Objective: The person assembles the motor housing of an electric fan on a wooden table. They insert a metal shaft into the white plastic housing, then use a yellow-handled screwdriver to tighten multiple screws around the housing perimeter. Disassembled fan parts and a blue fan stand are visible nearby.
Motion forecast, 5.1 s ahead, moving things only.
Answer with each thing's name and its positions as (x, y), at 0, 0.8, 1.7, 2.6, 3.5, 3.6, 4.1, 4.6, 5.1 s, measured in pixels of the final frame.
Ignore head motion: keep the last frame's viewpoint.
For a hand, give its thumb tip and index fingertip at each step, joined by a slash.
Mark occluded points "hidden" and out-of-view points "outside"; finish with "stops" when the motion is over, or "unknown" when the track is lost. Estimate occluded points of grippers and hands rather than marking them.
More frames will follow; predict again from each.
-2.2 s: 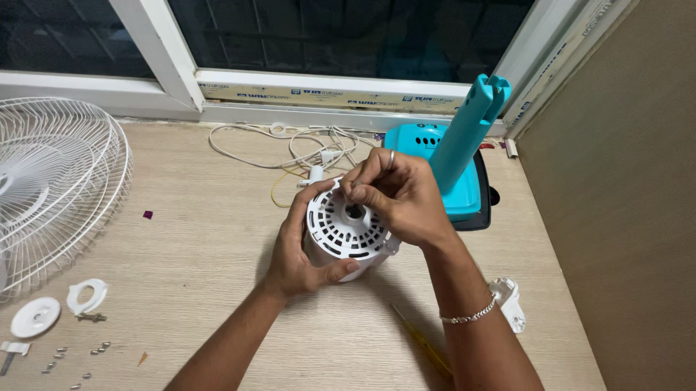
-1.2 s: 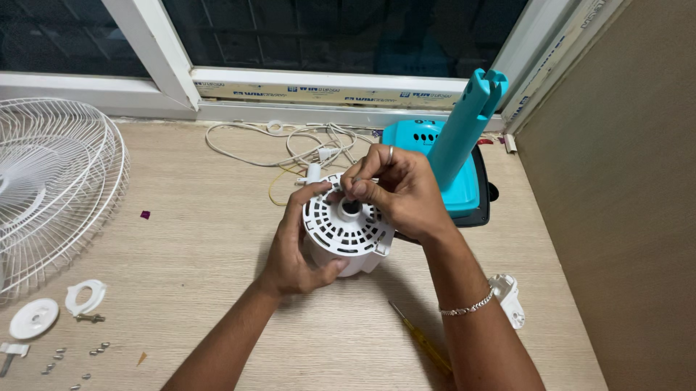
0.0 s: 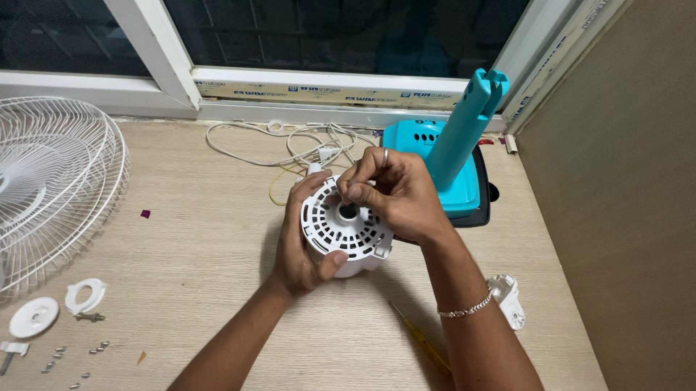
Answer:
left hand: (345, 254)/(321, 177) (364, 262)/(314, 206) (358, 278)/(307, 206) (369, 258)/(312, 203) (363, 267)/(326, 202) (362, 271)/(326, 203) (381, 276)/(322, 197) (374, 247)/(317, 200) (368, 249)/(356, 238)

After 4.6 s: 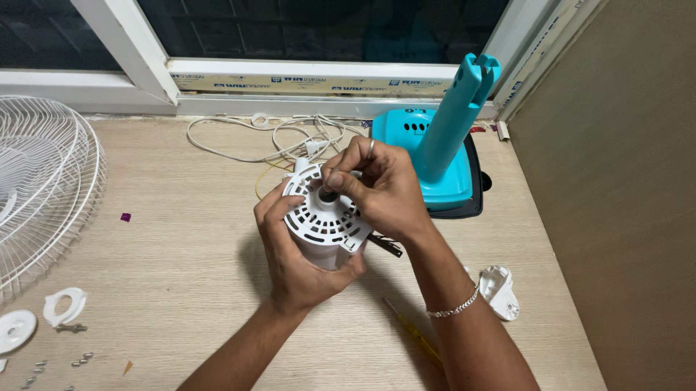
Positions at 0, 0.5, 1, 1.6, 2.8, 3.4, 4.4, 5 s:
left hand: (362, 244)/(298, 198) (356, 246)/(342, 236) (353, 251)/(341, 239) (352, 253)/(335, 245) (331, 220)/(319, 190) (308, 220)/(290, 189) (311, 231)/(275, 202) (303, 225)/(301, 212)
right hand: (325, 178)/(341, 177) (326, 175)/(343, 177) (324, 176)/(342, 180) (323, 176)/(341, 180) (323, 190)/(322, 176) (336, 253)/(327, 185) (326, 237)/(333, 187) (322, 228)/(333, 185)

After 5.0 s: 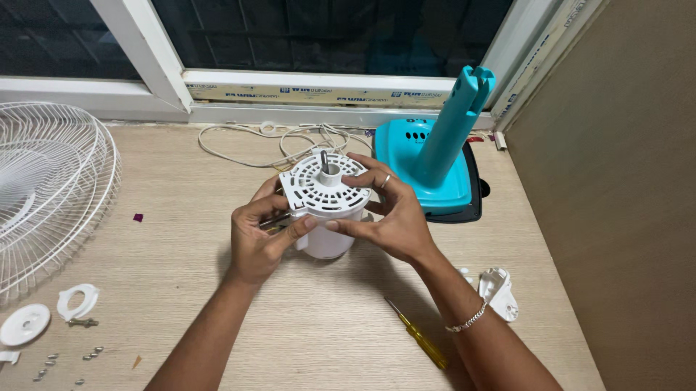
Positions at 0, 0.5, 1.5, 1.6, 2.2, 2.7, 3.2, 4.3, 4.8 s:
left hand: (312, 222)/(310, 210) (310, 220)/(302, 207) (308, 222)/(300, 217) (308, 221)/(301, 217) (289, 209)/(295, 214) (306, 222)/(283, 202) (318, 238)/(309, 181) (322, 231)/(309, 226) (325, 236)/(309, 230)
right hand: (330, 226)/(340, 185) (330, 228)/(340, 186) (329, 205)/(342, 178) (332, 199)/(341, 177) (335, 201)/(343, 172) (312, 229)/(352, 159) (315, 245)/(349, 155) (316, 240)/(348, 156) (329, 215)/(343, 159)

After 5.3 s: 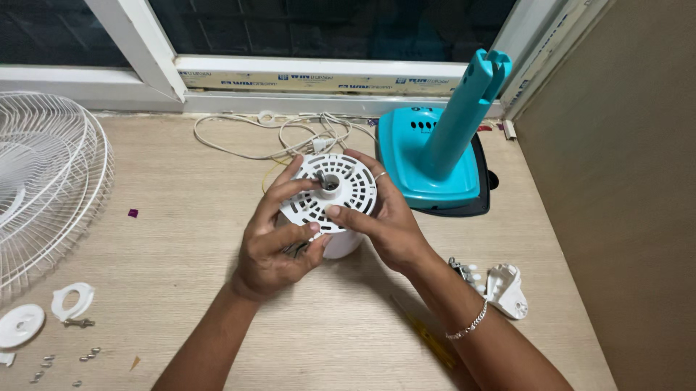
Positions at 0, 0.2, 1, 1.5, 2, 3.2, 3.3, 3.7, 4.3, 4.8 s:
left hand: (330, 242)/(321, 241) (334, 242)/(322, 232) (326, 228)/(306, 229) (339, 233)/(307, 228) (308, 214)/(306, 207) (340, 237)/(331, 217) (331, 231)/(322, 212) (337, 241)/(320, 215) (309, 234)/(287, 194) (312, 215)/(298, 196)
right hand: (333, 215)/(346, 155) (333, 215)/(348, 156) (339, 210)/(357, 165) (336, 211)/(356, 167) (338, 246)/(349, 173) (332, 247)/(372, 178) (338, 243)/(400, 168) (335, 246)/(367, 187) (345, 233)/(369, 179) (328, 250)/(351, 195)

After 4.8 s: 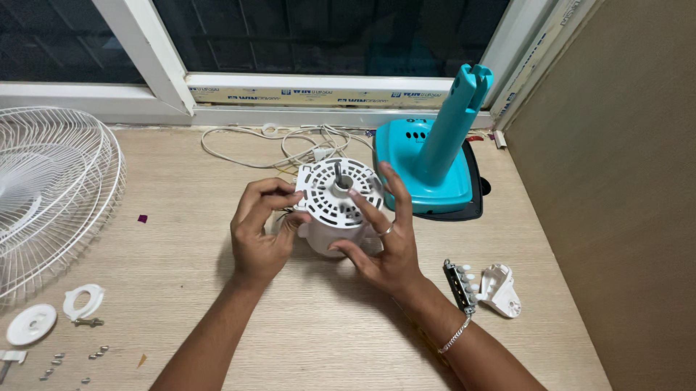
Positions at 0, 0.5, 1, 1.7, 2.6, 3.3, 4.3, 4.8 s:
white fan motor housing with vented cover and metal shaft: (338, 206) (341, 206) (353, 202) (350, 201) (346, 200) (352, 194) (357, 197) (355, 191)
left hand: (314, 215)/(300, 197) (338, 246)/(318, 212) (347, 270)/(344, 200) (329, 250)/(336, 201) (336, 248)/(336, 215) (348, 254)/(332, 204) (315, 232)/(305, 225) (281, 197)/(283, 204)
right hand: (329, 247)/(349, 193) (334, 239)/(335, 211) (350, 225)/(352, 202) (336, 266)/(345, 205) (342, 249)/(345, 216) (345, 241)/(390, 161) (360, 242)/(392, 164) (381, 212)/(384, 176)

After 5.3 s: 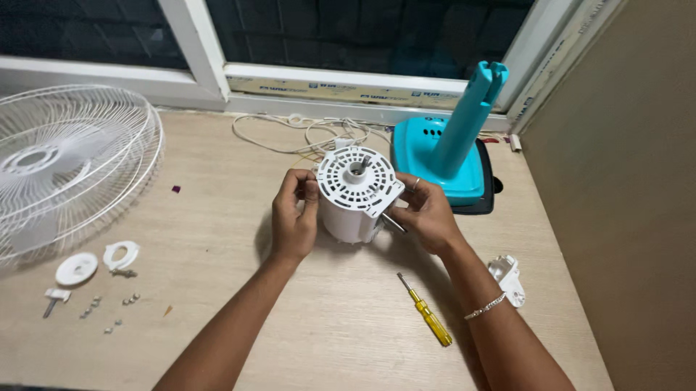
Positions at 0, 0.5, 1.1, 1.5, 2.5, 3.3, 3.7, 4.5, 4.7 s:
white fan motor housing with vented cover and metal shaft: (355, 193) (345, 217) (340, 221) (340, 221) (340, 221) (353, 219) (344, 214) (342, 238) (343, 235)
small silver screw: hidden hidden hidden hidden hidden (395, 208) (380, 210) (380, 211) (385, 205)
left hand: (316, 180)/(318, 184) (302, 214)/(298, 213) (256, 275)/(255, 255) (69, 306)/(66, 297) (119, 268)/(116, 254) (371, 198)/(367, 203) (349, 176)/(352, 198) (367, 205)/(351, 206) (369, 202)/(353, 204)
right hand: (386, 210)/(384, 177) (390, 234)/(369, 194) (240, 291)/(241, 291) (144, 312)/(141, 310) (159, 309)/(153, 296) (401, 211)/(399, 203) (389, 215)/(386, 207) (389, 218)/(388, 209) (392, 215)/(392, 206)

